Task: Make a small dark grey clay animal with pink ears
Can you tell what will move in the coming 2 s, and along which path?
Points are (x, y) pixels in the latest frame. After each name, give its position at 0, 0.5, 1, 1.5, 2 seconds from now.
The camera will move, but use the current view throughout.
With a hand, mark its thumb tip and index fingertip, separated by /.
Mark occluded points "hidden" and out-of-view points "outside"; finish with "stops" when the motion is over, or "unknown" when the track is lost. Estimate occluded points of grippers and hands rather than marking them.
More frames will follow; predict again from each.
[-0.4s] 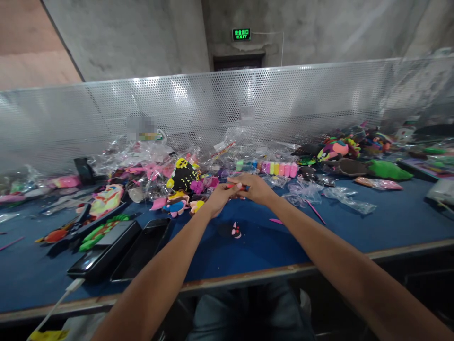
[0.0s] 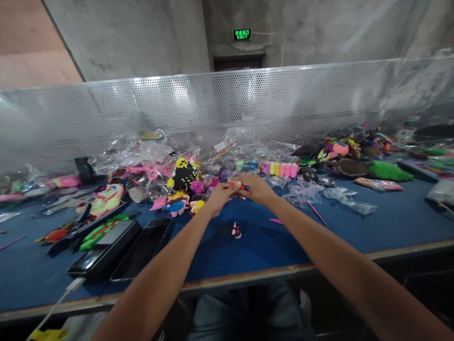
red stick-shaped clay tool: (240, 187) (238, 181) stops
left hand: (243, 183)/(244, 193) (237, 177)/(239, 184) (238, 178)/(236, 175) (237, 180)/(236, 178) (237, 180)/(237, 180)
right hand: (234, 189)/(227, 182) (234, 186)/(229, 177) (236, 181)/(232, 175) stops

